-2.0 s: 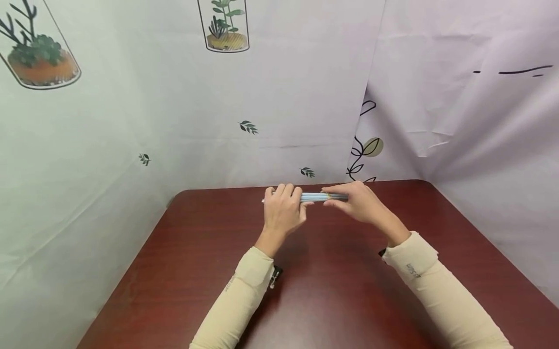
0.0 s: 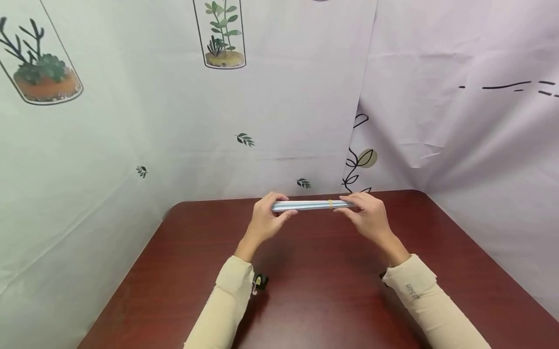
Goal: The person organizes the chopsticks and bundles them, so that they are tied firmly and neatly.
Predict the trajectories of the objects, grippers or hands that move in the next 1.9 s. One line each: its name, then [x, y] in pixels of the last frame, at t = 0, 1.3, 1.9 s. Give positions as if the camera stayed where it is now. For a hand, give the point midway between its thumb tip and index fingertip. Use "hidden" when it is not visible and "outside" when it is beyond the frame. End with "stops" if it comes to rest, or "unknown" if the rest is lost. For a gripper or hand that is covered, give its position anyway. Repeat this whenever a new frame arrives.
left hand: [288, 209] [286, 218] [278, 219]

